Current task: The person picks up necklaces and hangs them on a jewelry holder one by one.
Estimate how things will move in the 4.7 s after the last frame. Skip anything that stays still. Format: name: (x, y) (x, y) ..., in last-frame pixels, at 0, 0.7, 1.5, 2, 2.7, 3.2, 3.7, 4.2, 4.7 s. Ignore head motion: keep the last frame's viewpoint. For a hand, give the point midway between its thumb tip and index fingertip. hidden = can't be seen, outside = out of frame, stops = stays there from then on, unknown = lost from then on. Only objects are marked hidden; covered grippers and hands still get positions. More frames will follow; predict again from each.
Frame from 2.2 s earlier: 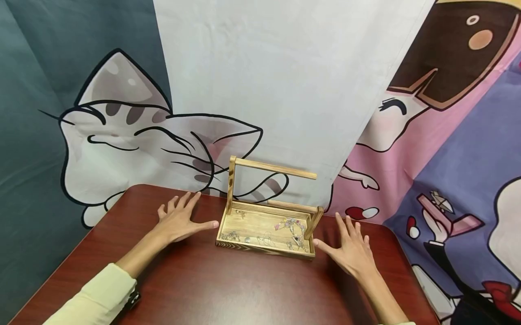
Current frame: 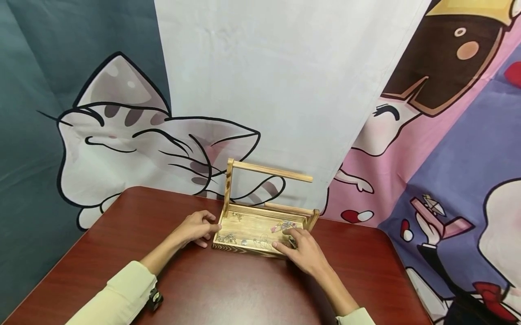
thin silver necklace: (260, 241) (260, 241) (260, 241) (261, 242) (263, 242) (266, 241) (268, 239) (272, 238) (277, 238)
right hand: (278, 240) (269, 239) (264, 238) (263, 241) (267, 241) (269, 234) (271, 227) (279, 224) (270, 219)

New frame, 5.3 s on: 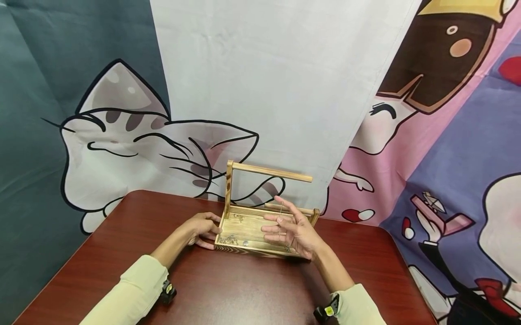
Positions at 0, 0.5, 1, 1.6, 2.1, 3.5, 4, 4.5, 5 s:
thin silver necklace: (283, 233) (292, 226) (303, 210) (312, 192) (316, 180) (313, 182) (309, 181) (297, 184) (289, 185)
right hand: (275, 208) (283, 198) (296, 182) (308, 165) (318, 149) (310, 152) (307, 150) (295, 156) (286, 159)

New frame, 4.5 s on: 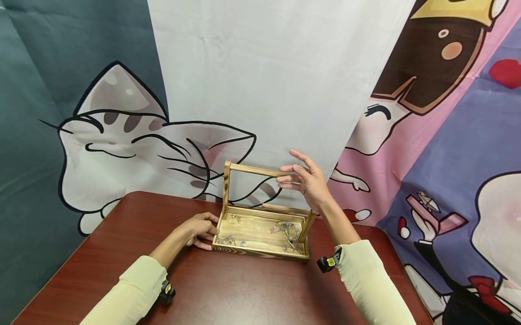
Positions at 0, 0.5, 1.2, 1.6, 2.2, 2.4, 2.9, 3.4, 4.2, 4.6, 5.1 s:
thin silver necklace: (294, 184) (286, 185) (271, 187) (262, 188) (249, 188) (244, 188) (240, 189) stops
right hand: (292, 157) (282, 159) (265, 162) (255, 164) (241, 165) (236, 164) (230, 173) (233, 184) (235, 208) (237, 221) (232, 225)

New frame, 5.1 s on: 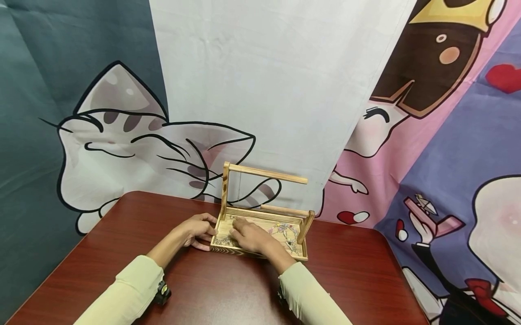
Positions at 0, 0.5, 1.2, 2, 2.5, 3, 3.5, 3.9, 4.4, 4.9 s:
thin gold pendant necklace: (234, 220) (234, 220) (239, 222) (253, 229) stops
right hand: (230, 226) (228, 224) (234, 231) (249, 237) (249, 236) (254, 237) (256, 232) stops

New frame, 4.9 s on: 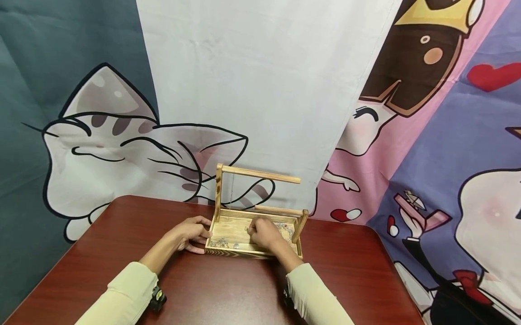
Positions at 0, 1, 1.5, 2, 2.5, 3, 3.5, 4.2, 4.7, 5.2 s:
thin gold pendant necklace: (250, 231) (249, 229) (250, 230) (248, 229) (247, 230) (247, 231) (247, 232) (249, 230) (253, 226) (258, 220)
right hand: (251, 234) (251, 222) (250, 221) (250, 223) (246, 227) (247, 225) (245, 224) (248, 210) (252, 199) (258, 191)

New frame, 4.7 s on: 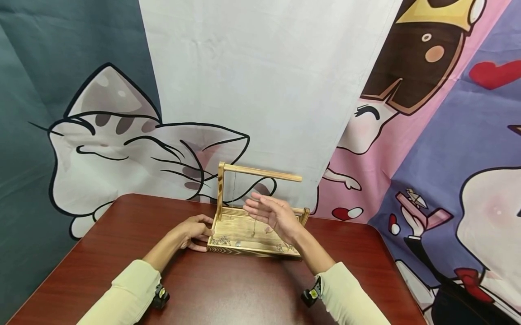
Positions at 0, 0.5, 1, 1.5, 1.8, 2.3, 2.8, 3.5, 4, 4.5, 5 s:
thin gold pendant necklace: (255, 224) (260, 218) (270, 208) (278, 196) (285, 190) (295, 182) (301, 183) (294, 185) (281, 188) (271, 188) (262, 189)
right hand: (254, 197) (260, 189) (270, 178) (282, 165) (289, 157) (303, 146) (308, 150) (296, 157) (281, 161) (271, 163) (259, 163)

